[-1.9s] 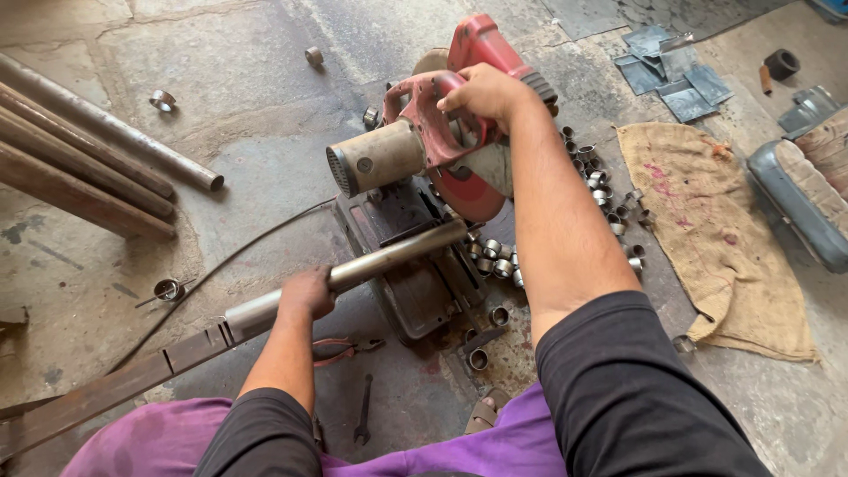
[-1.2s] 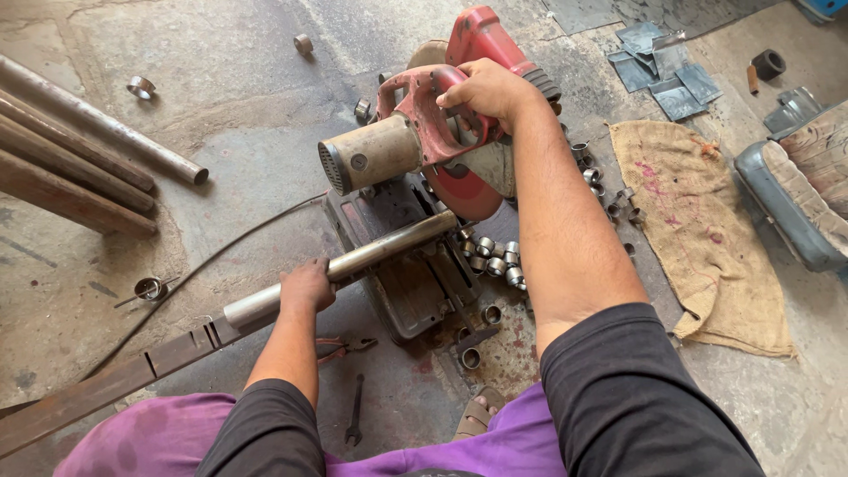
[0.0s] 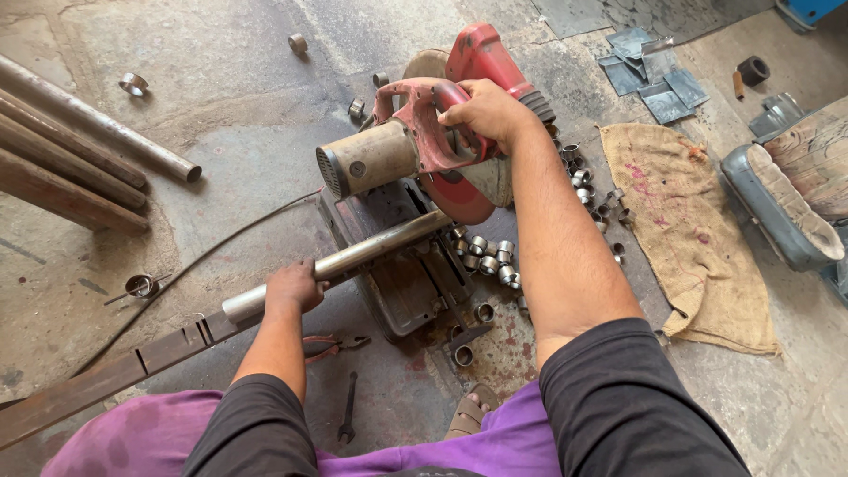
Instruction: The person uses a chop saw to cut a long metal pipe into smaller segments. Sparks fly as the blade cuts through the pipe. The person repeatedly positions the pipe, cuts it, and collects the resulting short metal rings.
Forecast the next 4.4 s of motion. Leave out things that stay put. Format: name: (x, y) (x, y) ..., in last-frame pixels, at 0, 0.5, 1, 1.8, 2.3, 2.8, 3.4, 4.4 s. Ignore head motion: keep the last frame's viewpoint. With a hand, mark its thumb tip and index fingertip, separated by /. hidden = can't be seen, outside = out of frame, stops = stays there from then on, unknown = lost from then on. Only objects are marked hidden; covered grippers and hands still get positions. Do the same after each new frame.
red chop saw: (424, 143) (422, 156) (424, 160) (427, 161) (428, 164) (431, 169) (435, 175) (434, 182)
right hand: (442, 122)/(439, 106) (449, 145)/(447, 128) (451, 151)/(449, 131) (451, 153)/(450, 132) (452, 159)/(451, 132) (454, 166)/(452, 136) (461, 180)/(460, 145) (462, 198)/(465, 161)

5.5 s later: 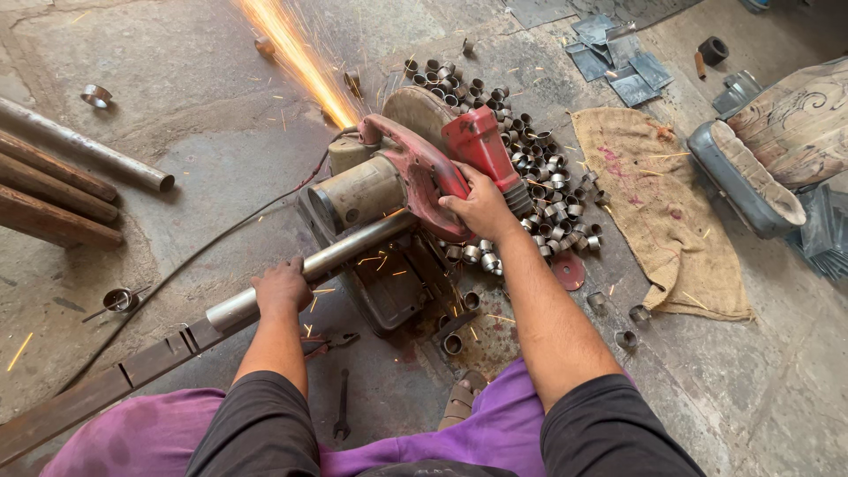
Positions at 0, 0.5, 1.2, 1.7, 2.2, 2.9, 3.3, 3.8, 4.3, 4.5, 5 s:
red chop saw: (411, 183) (410, 182) (402, 139) (390, 124) (387, 123) (389, 131) (392, 144) (394, 146) stops
right hand: (441, 202)/(443, 167) (444, 205)/(445, 169) (422, 121)/(421, 80) (404, 89)/(400, 57) (405, 92)/(401, 60) (410, 108)/(407, 72) (417, 128)/(415, 90) (418, 133)/(415, 96) (418, 135)/(418, 100) stops

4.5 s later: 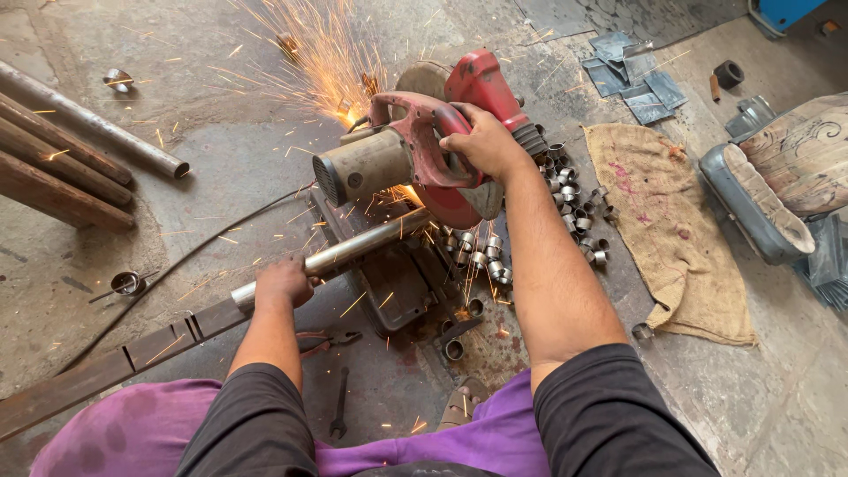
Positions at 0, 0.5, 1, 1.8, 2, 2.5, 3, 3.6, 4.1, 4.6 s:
red chop saw: (417, 155) (418, 158) (419, 159) (422, 166) (423, 169) (424, 174) (426, 179) stops
right hand: (442, 145)/(443, 108) (444, 150)/(446, 112) (446, 154)/(447, 116) (450, 169)/(454, 128) (451, 172)/(455, 132) (453, 181)/(457, 142) (456, 191)/(460, 151) (455, 197)/(462, 157) (456, 201)/(462, 160) (459, 204)/(465, 166)

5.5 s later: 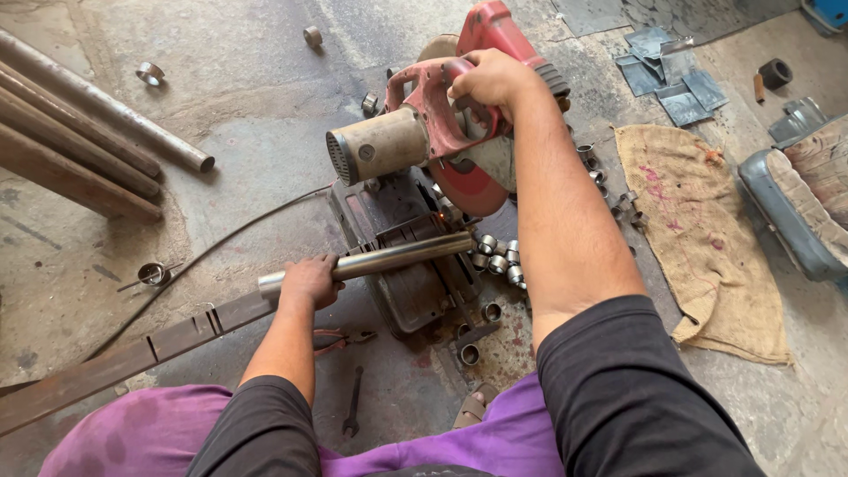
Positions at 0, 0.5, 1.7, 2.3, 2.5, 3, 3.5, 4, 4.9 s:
red chop saw: (436, 130) (427, 130) (434, 138) (435, 153) (435, 157) (437, 159) (438, 159) (441, 162) (443, 168)
right hand: (452, 98)/(449, 76) (448, 98)/(445, 75) (454, 112)/(455, 84) (462, 137)/(461, 106) (463, 142)/(463, 110) (463, 144)/(464, 113) (463, 147)/(466, 116) (465, 152)/(469, 117) (470, 171)/(475, 134)

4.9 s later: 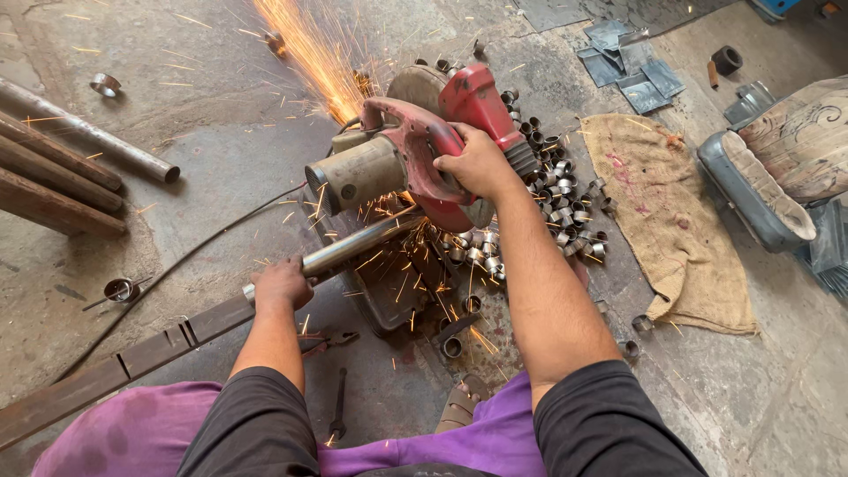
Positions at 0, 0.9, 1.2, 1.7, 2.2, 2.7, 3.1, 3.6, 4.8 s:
red chop saw: (411, 163) (411, 172) (411, 175) (412, 178) (412, 182) (413, 182) (416, 191) (411, 131) (394, 128)
left hand: (310, 282)/(297, 264) (309, 283)/(298, 259) (308, 285)/(299, 260) (308, 284)/(299, 263) (310, 283)/(300, 256) (307, 283)/(300, 258) (307, 285)/(303, 261) (320, 285)/(303, 266) (326, 275)/(310, 259)
right hand: (437, 164)/(440, 129) (442, 181)/(445, 146) (442, 185)/(446, 151) (445, 193)/(450, 157) (445, 199)/(449, 163) (447, 202)/(452, 165) (450, 211)/(455, 175) (429, 101)/(426, 91) (416, 103)/(416, 88)

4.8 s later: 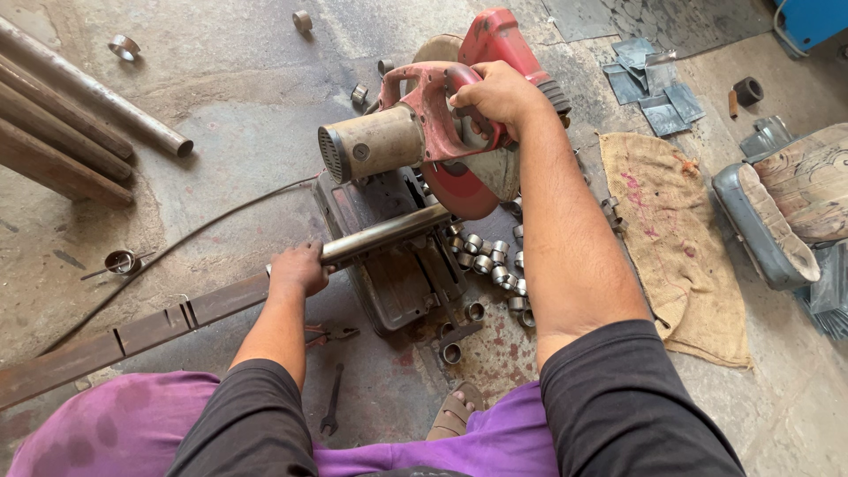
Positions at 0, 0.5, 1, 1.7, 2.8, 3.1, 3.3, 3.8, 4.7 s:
red chop saw: (427, 129) (429, 140) (429, 152) (432, 156) (434, 161) (435, 163) (435, 164) (435, 168) (439, 175)
right hand: (455, 105)/(455, 88) (457, 119)/(455, 106) (462, 141)/(461, 126) (464, 145)/(463, 126) (466, 155)/(466, 128) (468, 161)/(469, 132) (468, 164)/(472, 133) (469, 172)/(474, 141) (471, 186)/(475, 153)

